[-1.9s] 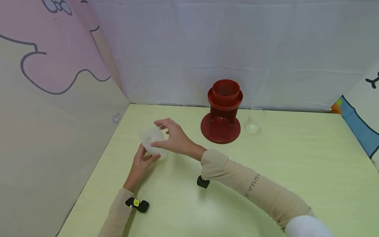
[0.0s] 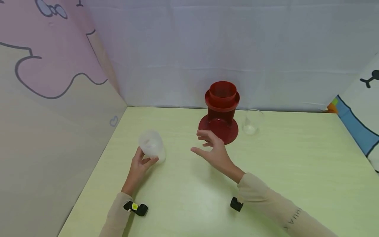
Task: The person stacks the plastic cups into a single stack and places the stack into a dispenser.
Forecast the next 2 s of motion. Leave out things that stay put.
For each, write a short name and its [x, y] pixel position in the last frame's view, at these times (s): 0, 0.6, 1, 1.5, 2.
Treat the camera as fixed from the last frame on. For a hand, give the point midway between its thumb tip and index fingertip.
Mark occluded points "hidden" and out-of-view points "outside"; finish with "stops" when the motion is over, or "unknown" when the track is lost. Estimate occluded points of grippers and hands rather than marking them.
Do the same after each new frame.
right hand: [194, 140] [212, 144] [229, 143] [246, 139] [253, 132]

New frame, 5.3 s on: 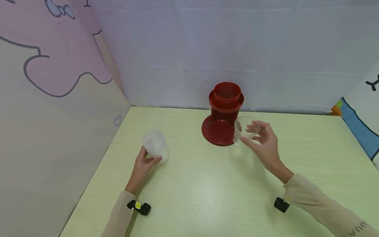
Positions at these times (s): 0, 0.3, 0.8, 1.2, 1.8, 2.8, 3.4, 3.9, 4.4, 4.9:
clear plastic cup: [246, 131] [239, 131] [229, 131] [219, 131] [200, 129] [177, 122] [164, 122] [155, 123] [153, 133] hidden
right hand: [246, 130] [240, 130] [230, 130] [221, 130] [199, 127] [177, 120] [164, 119] [156, 118] [153, 128] [154, 136]

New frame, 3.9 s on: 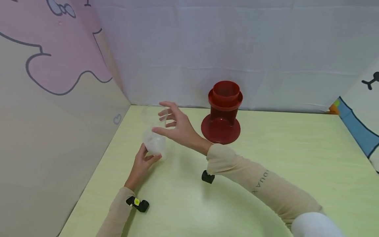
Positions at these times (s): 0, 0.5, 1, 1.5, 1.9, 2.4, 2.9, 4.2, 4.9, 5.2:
stack of translucent plastic cups: [155, 144] [155, 145] [155, 143] [155, 142] [156, 144] [160, 145] [163, 142] [177, 124] [187, 110] [196, 101]
clear plastic cup: [155, 120] [153, 131] hidden hidden hidden hidden hidden hidden hidden hidden
left hand: [156, 147] [156, 147] [156, 147] [153, 145] [154, 145] [157, 145] [160, 141] [173, 125] [183, 110] [190, 101]
right hand: [156, 116] [153, 126] [154, 134] [156, 135] [159, 139] [164, 140] [168, 136] [182, 120] [194, 105] [202, 95]

